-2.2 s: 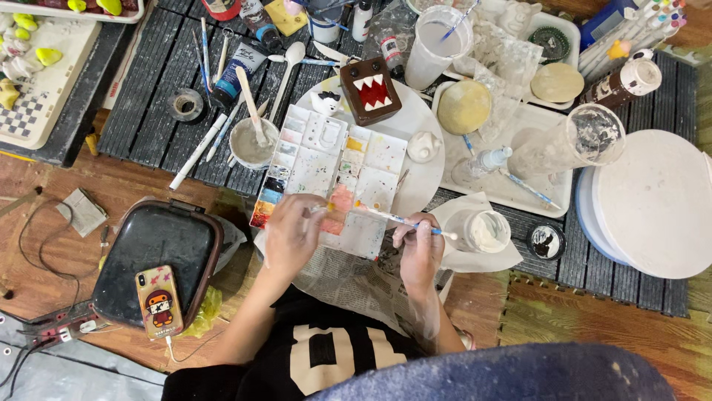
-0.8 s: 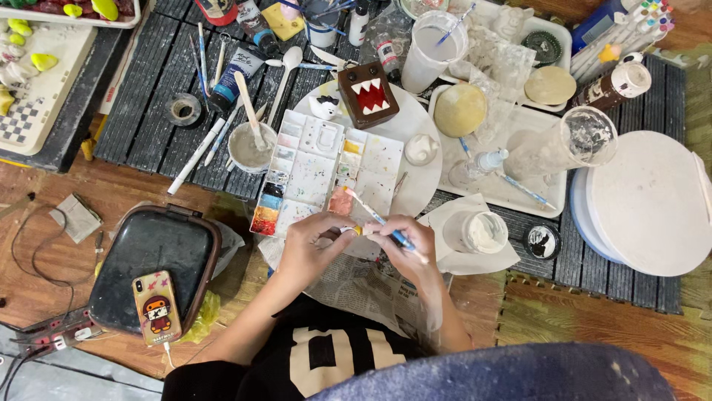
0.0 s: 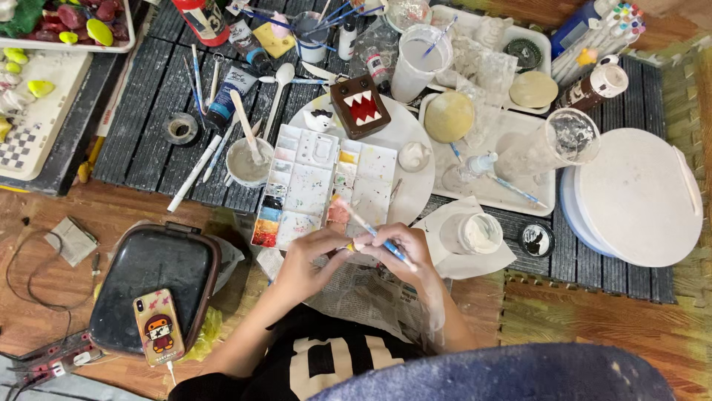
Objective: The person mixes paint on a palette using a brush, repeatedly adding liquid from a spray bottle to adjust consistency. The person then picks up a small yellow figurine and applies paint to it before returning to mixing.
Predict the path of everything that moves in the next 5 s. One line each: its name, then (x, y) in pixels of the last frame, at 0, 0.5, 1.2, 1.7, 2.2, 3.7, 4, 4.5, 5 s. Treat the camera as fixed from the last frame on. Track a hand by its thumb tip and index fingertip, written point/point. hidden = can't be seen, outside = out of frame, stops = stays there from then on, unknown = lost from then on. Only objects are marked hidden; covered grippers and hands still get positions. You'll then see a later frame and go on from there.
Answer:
blue and white paintbrush: (376, 234) (390, 216) (390, 229) (387, 222) (379, 222) (320, 214) (312, 232) (308, 246) (302, 250)
small yellow and white figurine: (353, 245) (366, 231) (363, 242) (363, 243) (354, 243) (207, 147) stops
clear spray bottle with pale blue top: (467, 172) (467, 172) (467, 172) (467, 172) (467, 172) (467, 172) (469, 169) (463, 208) (397, 237)
left hand: (349, 256)/(353, 244) (364, 237)/(363, 227) (361, 251)/(359, 244) (362, 250)/(358, 242) (358, 253)/(347, 241) (315, 251)/(309, 233) (305, 257)/(296, 246) (300, 261)/(295, 251) (292, 265)/(288, 255)
right hand: (365, 250)/(378, 239) (374, 238)/(393, 226) (375, 244)/(391, 234) (372, 246)/(391, 229) (363, 243)/(380, 228) (482, 191)/(517, 172) (460, 175)/(485, 156) (464, 192)/(467, 164) (390, 243)/(358, 205)

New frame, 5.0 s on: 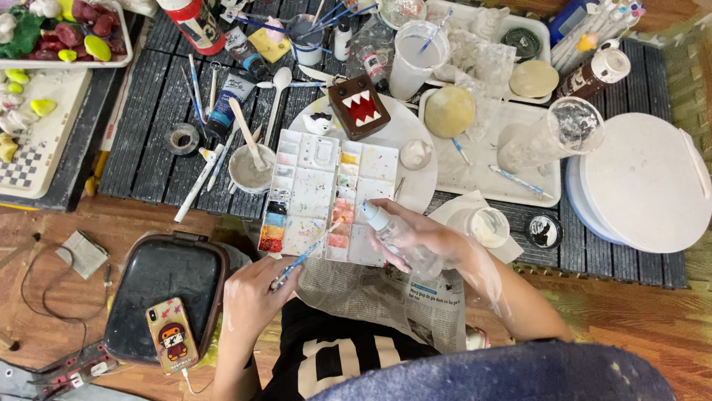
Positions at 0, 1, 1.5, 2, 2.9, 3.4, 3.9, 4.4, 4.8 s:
blue and white paintbrush: (306, 254) (300, 253) (304, 251) (306, 249) (303, 240) (301, 241) (303, 240) (328, 239) (362, 225)
clear spray bottle with pale blue top: (400, 239) (384, 225) (384, 225) (386, 224) (472, 158) (466, 159) stops
left hand: (296, 270)/(291, 260) (295, 262)/(290, 254) (296, 261)/(290, 253) (296, 262)/(290, 252) (290, 252)/(289, 240) (292, 255)/(293, 240) (295, 251)/(293, 242) (313, 259)/(324, 236) (336, 232)/(338, 215)
right hand: (393, 246)/(360, 207) (384, 227)/(338, 207) (383, 231)/(339, 206) (377, 229)/(343, 199) (464, 169)/(481, 124) (488, 173)/(530, 136) (408, 220)/(413, 205) (357, 236)/(339, 215) (355, 227)/(350, 215)

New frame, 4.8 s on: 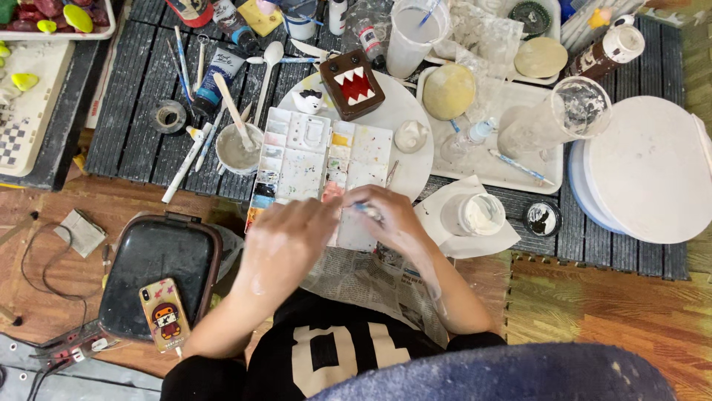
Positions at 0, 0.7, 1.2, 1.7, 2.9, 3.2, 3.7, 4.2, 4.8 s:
blue and white paintbrush: (358, 207) (378, 226) (391, 209) (379, 213) (371, 208) (375, 208) (373, 208) (380, 203) (386, 194)
left hand: (329, 216)/(331, 198) (307, 242)/(270, 198) (309, 242)/(271, 197) stops
right hand: (351, 210)/(345, 197) (373, 225)/(379, 224) (390, 210)/(394, 207) (376, 214)/(381, 209) (373, 207)/(375, 203) (369, 206)/(375, 203) (369, 207)/(372, 204) (376, 204)/(378, 202) (383, 194)/(384, 190)

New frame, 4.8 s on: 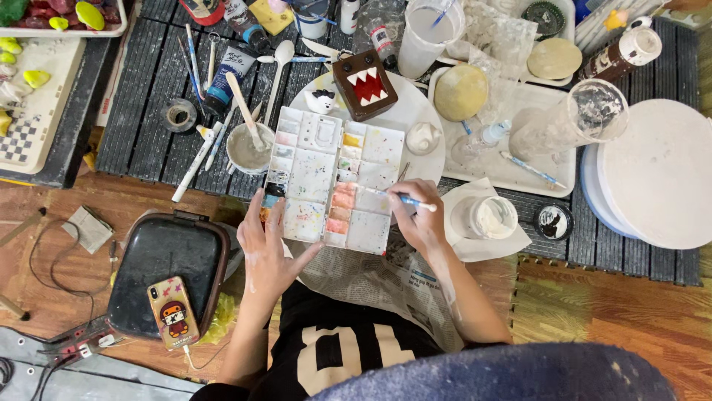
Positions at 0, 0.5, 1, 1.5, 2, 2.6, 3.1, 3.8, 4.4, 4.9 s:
blue and white paintbrush: (394, 196) (387, 198) (387, 218) stops
right hand: (391, 196)/(393, 192) (385, 196)/(386, 193) (382, 216)/(385, 211) (383, 215)/(384, 211) (388, 212)/(389, 209) (386, 211)/(387, 210) (380, 213)/(380, 209) (387, 216)/(387, 212) (377, 213)/(382, 210) (388, 213)/(389, 211)

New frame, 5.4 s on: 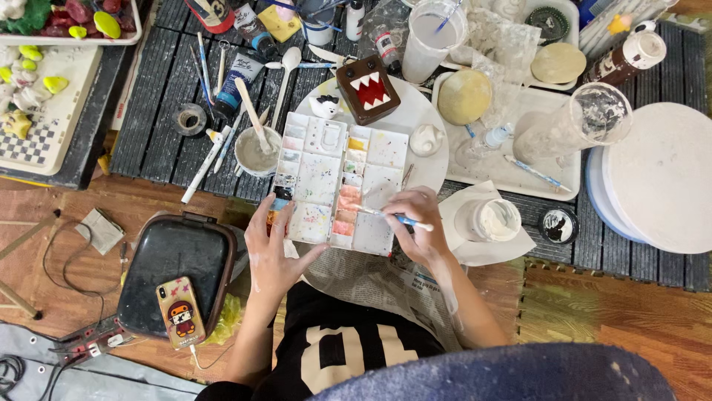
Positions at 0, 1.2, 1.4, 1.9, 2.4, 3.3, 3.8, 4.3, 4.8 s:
blue and white paintbrush: (390, 216) (385, 213) (386, 215) (387, 217) (392, 211) (384, 217) (401, 206) stops
right hand: (392, 214)/(393, 212) (382, 213)/(383, 209) (379, 213)/(382, 209) (381, 217)/(383, 213) (384, 213)/(385, 211) (378, 219)/(380, 213) (393, 207)/(395, 203) (402, 201)/(399, 198) (402, 202)/(400, 199)

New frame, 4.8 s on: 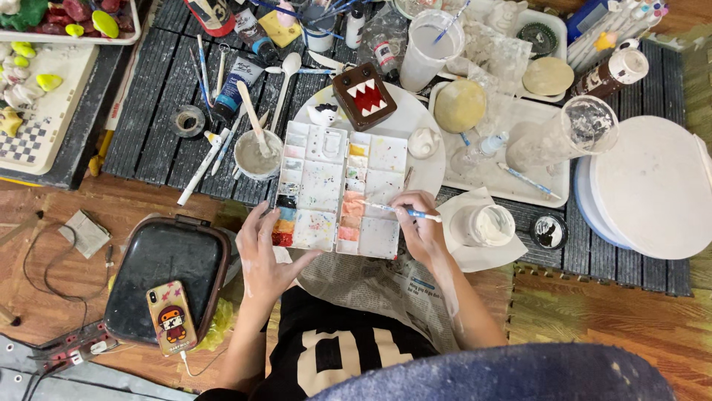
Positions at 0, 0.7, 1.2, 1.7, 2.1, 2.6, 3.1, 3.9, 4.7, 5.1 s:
blue and white paintbrush: (398, 209) (394, 204) (394, 219) (396, 225) (392, 223) (392, 225) (399, 224) (402, 216) (402, 217) (406, 226)
right hand: (398, 208)/(396, 205) (391, 202)/(390, 200) (388, 215)/(391, 217) (392, 222)/(392, 221) (385, 222)/(386, 220) (385, 224)/(385, 221) (390, 221)/(388, 221) (399, 216)/(397, 211) (407, 212)/(402, 211) (408, 222)/(405, 222)

